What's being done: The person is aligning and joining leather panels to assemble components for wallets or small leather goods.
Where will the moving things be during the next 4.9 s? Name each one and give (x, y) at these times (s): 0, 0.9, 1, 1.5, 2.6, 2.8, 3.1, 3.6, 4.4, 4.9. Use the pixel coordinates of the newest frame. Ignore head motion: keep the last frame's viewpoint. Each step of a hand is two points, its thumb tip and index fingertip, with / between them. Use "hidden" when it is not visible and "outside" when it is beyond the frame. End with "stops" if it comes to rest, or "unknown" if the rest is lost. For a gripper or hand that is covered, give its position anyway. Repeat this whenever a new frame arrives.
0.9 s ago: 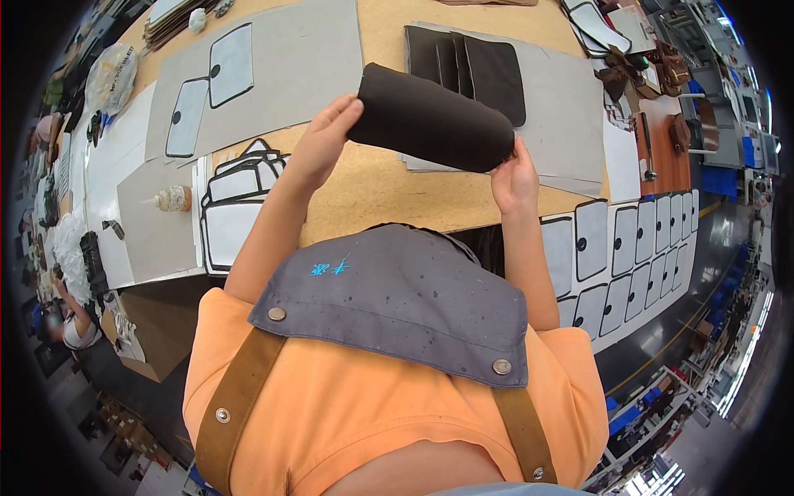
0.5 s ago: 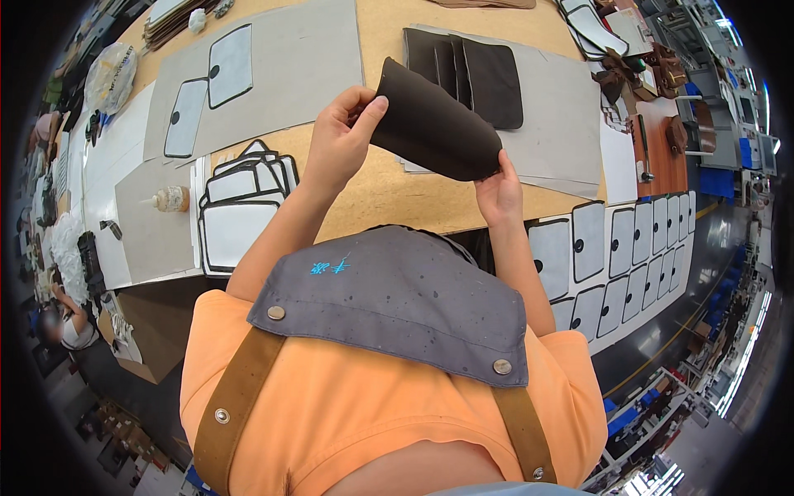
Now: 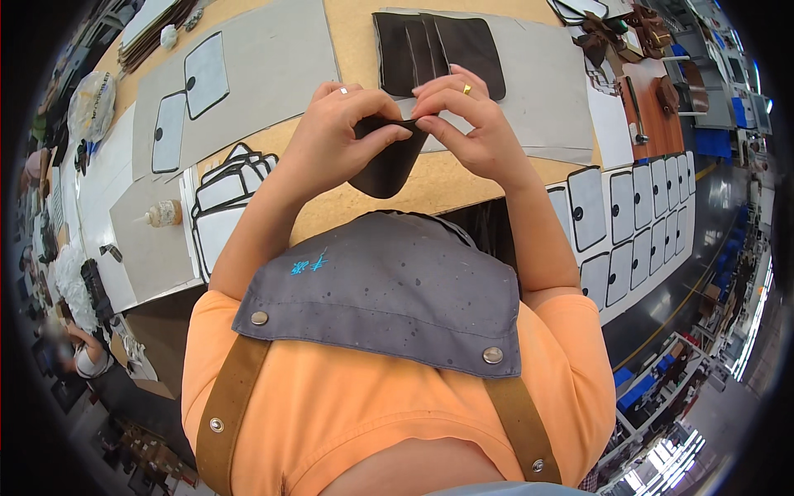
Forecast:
dark brown leather panel: (387, 156) (378, 166) (380, 159) (377, 131) (392, 137) (395, 137) (377, 140) (500, 98) (523, 126) (539, 82)
left hand: (399, 131)/(390, 121) (390, 131)/(384, 128) (379, 119)/(374, 119) (376, 79)/(385, 77) (411, 109)/(415, 106) (411, 109)/(412, 106) (379, 82)/(381, 85) (363, 71)/(372, 60) (375, 169)/(378, 172) (364, 168)/(371, 172)
right hand: (424, 127)/(419, 117) (427, 131)/(426, 127) (440, 118)/(436, 111) (462, 72)/(447, 79) (428, 113)/(427, 114) (423, 116)/(424, 116) (443, 118)/(445, 116) (528, 154)/(529, 142) (512, 153)/(502, 159) (558, 115)/(571, 109)

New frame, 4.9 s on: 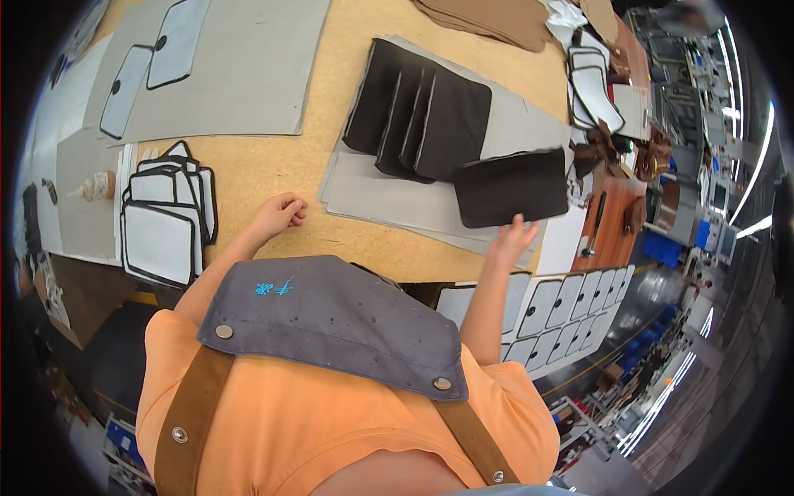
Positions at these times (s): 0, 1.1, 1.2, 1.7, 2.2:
dark brown leather panel: (511, 188) (474, 135) stops
white panel with black border and dot: (177, 41) (177, 41) (182, 38) (228, 86) (270, 246)
left hand: (300, 203)/(305, 208) (185, 84)/(175, 81) (175, 74)/(160, 80) (246, 123)/(252, 128) (290, 234)/(295, 211)
right hand: (516, 217)/(531, 213) (451, 238)/(449, 235) (422, 258)/(420, 254) (325, 217)/(329, 203) (318, 205)/(315, 182)

